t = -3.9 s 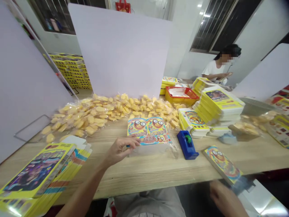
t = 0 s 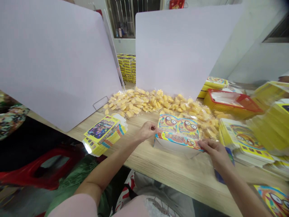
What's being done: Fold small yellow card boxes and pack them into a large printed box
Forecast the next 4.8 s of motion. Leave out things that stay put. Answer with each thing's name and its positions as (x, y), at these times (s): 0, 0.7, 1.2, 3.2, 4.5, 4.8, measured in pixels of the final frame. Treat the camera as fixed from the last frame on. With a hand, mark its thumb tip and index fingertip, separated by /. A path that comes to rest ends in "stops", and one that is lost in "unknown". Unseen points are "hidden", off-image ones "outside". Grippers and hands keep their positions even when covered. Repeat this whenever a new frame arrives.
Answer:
large printed display box: (178, 134) (178, 134) (178, 134) (167, 139) (170, 134) (170, 134)
left hand: (160, 131)/(155, 134) (160, 129)/(156, 133) (160, 129)/(156, 133) (158, 126)/(159, 121) (134, 182)/(136, 178) (140, 204)/(138, 206)
right hand: (199, 141)/(205, 150) (200, 139)/(206, 148) (200, 139)/(205, 148) (185, 133)/(183, 128) (180, 210)/(177, 212) (179, 211)/(175, 211)

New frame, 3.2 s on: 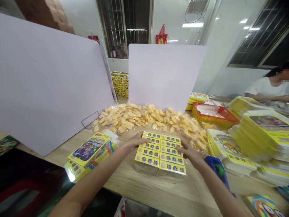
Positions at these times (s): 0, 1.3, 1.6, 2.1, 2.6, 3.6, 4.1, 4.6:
large printed display box: (160, 154) (162, 148) stops
left hand: (151, 141)/(152, 136) (125, 213)/(128, 208) outside outside outside outside outside outside
right hand: (177, 146)/(175, 141) outside outside outside outside outside outside outside

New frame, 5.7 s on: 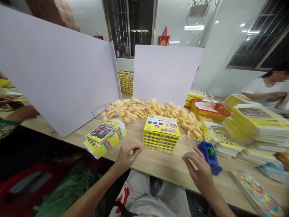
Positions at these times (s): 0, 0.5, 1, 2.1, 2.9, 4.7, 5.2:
large printed display box: (161, 132) (161, 132) (161, 132) (161, 132) (161, 132) hidden (210, 150)
clear plastic wrapping sheet: (163, 154) (164, 123) (162, 121) (162, 122) (162, 121) hidden hidden
left hand: (141, 148)/(142, 152) (148, 121)/(147, 125) unknown
right hand: (185, 158)/(184, 160) (180, 127)/(182, 130) (176, 125)/(177, 128) stops

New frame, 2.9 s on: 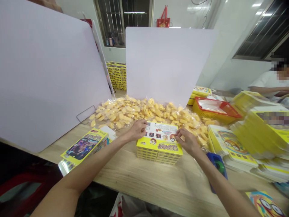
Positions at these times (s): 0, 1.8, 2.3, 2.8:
large printed display box: (159, 142) hidden (228, 191) hidden

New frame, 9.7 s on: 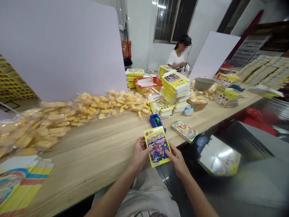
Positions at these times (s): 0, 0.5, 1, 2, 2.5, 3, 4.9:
small yellow card box: (158, 146) (161, 156) (165, 167) (187, 128) (212, 124) (201, 126) (186, 125)
small yellow card box: (185, 131) (185, 131) (185, 131) (185, 131) (208, 129) (199, 132) (182, 131)
clear plastic bag: hidden hidden hidden (123, 139) (180, 135) hidden hidden
right hand: (167, 149)/(163, 140) (170, 155)/(171, 138) (168, 161)/(160, 150) (195, 129)/(199, 129) (217, 133)/(214, 133) (210, 133)/(207, 133) (171, 67)/(183, 53)

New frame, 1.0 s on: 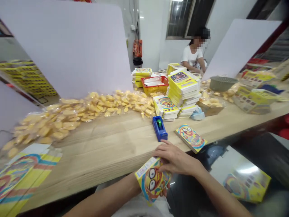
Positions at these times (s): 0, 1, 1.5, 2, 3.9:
small yellow card box: (154, 180) (191, 135) (222, 135) (206, 136) (190, 131)
small yellow card box: (191, 138) (191, 138) (215, 141) (203, 143) (186, 138)
clear plastic bag: hidden (120, 139) (182, 142) hidden hidden
left hand: (166, 172)/(165, 174) (121, 157)/(125, 145) (187, 148)/(195, 142) unknown
right hand: (159, 172)/(153, 159) (202, 138)/(208, 137) (229, 146)/(226, 145) (219, 145)/(216, 144) (170, 66)/(186, 49)

